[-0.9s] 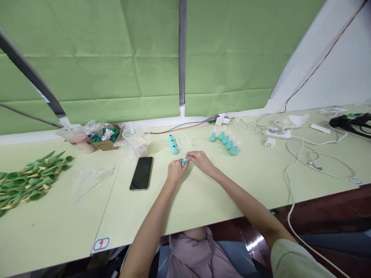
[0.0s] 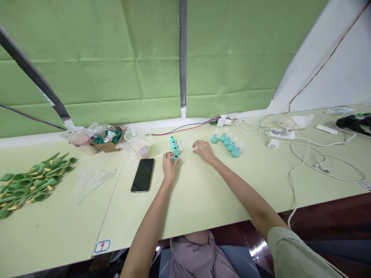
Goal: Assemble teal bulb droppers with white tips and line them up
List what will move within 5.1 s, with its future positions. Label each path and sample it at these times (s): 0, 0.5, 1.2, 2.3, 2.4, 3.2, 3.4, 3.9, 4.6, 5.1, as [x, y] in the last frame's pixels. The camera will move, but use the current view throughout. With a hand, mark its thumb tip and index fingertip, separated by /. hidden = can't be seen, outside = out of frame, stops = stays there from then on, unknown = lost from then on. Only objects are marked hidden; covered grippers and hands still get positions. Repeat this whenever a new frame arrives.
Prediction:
teal dropper bulb: [214, 139] [214, 139] [215, 139] [159, 160] [158, 160] [165, 160] stops
white dropper tip: [216, 132] [216, 132] [218, 132] [204, 161] [203, 163] [200, 165] [199, 165] [201, 166] [195, 166] [193, 165]
left hand: [179, 158]/[176, 155] [179, 160]/[175, 155] [177, 160]/[172, 153] [165, 156]/[161, 154] [164, 156]/[160, 154] [168, 158]/[162, 152] [169, 158]/[166, 153] [173, 159]/[166, 153] [193, 168]/[194, 172] [191, 167]/[190, 171]
right hand: [194, 151]/[193, 148] [189, 152]/[186, 148] [218, 133]/[216, 131] [202, 162]/[200, 160] [201, 163]/[199, 160] [200, 165]/[200, 163] [199, 166]/[200, 163] [200, 165]/[200, 164] [197, 166]/[196, 166] [196, 165]/[194, 164]

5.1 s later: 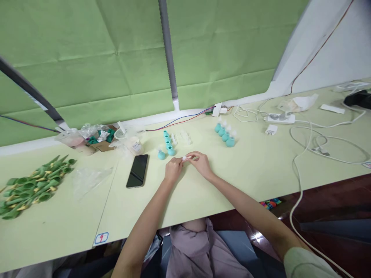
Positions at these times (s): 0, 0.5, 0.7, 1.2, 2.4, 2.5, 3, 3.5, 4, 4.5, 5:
teal dropper bulb: [161, 155] [161, 155] [161, 155] [161, 155] [161, 155] [161, 155] [161, 155] [161, 155] [161, 154] [180, 162] [181, 163]
white dropper tip: [184, 158] [185, 158] [185, 158] [183, 158] [181, 161] [181, 161] [173, 157] [175, 146] [175, 143] hidden hidden
left hand: [183, 160]/[183, 164] [185, 160]/[183, 163] [184, 160]/[182, 164] [181, 160]/[182, 161] [180, 161]/[179, 162] [180, 161]/[179, 161] [175, 156]/[174, 156] [160, 154]/[147, 152] [163, 153]/[159, 150] [182, 161]/[182, 156] [183, 163]/[183, 158]
right hand: [188, 159]/[186, 158] [187, 158]/[186, 155] [187, 158]/[186, 157] [188, 147]/[186, 146] [181, 138]/[180, 140] [180, 137]/[179, 140] [177, 159]/[173, 156] [177, 146]/[176, 146] [177, 144]/[174, 142] [185, 156]/[185, 156] [186, 158]/[186, 159]

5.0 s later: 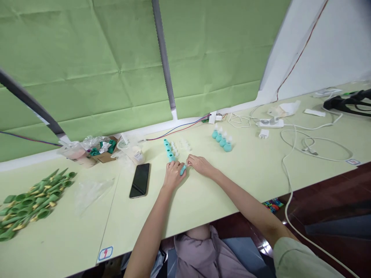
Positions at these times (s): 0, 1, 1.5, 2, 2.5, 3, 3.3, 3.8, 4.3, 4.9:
teal dropper bulb: [183, 170] [181, 168] [179, 167] [175, 167] [182, 169] [168, 164] [172, 163] [176, 165] [174, 165] [173, 164]
white dropper collar: [186, 164] [184, 163] [182, 162] [178, 161] [186, 162] [199, 154] [196, 157] [193, 157] [187, 154] [190, 152]
left hand: [185, 170]/[185, 165] [183, 167]/[183, 163] [181, 167]/[181, 162] [179, 165]/[178, 160] [185, 168]/[185, 168] [172, 162]/[171, 160] [174, 161]/[173, 158] [176, 163]/[171, 156] stops
right hand: [188, 164]/[188, 165] [192, 154]/[192, 154] [182, 149]/[182, 151] [180, 147]/[179, 146] [185, 164]/[185, 165] [197, 155]/[195, 151] [197, 159]/[191, 155] [195, 159]/[189, 157] [191, 154]/[187, 154] [226, 132]/[227, 129]

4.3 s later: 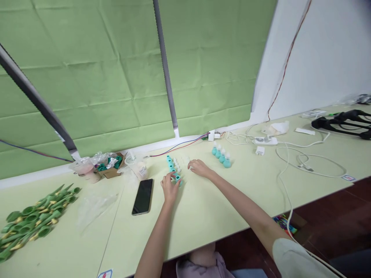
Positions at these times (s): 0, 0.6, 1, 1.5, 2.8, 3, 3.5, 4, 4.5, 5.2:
teal dropper bulb: [227, 163] [227, 163] [227, 162] [193, 179] [162, 169] stops
white dropper tip: [228, 156] [228, 155] [227, 155] [200, 174] [196, 179] [194, 180] [195, 182] [195, 181] [195, 180] [191, 179]
left hand: [179, 180]/[176, 173] [177, 179]/[174, 172] [177, 178]/[173, 172] [196, 179]/[197, 177] [182, 172]/[180, 170] [193, 181]/[194, 178] [193, 185]/[195, 179] [192, 183]/[192, 178] stops
right hand: [193, 169]/[189, 169] [225, 149]/[225, 146] [226, 158]/[225, 156] [201, 173]/[198, 172] [196, 180]/[196, 177] [195, 183]/[196, 179] [195, 183]/[197, 181] [194, 182]/[195, 180] [195, 180]/[194, 179] [197, 172]/[196, 172]

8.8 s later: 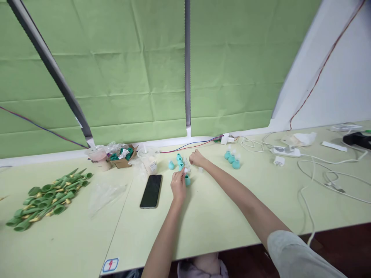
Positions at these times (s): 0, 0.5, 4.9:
teal dropper bulb: [172, 166] [172, 166] [203, 166]
right hand: [192, 163]/[192, 164] [193, 162]/[192, 164] [214, 164]/[213, 163]

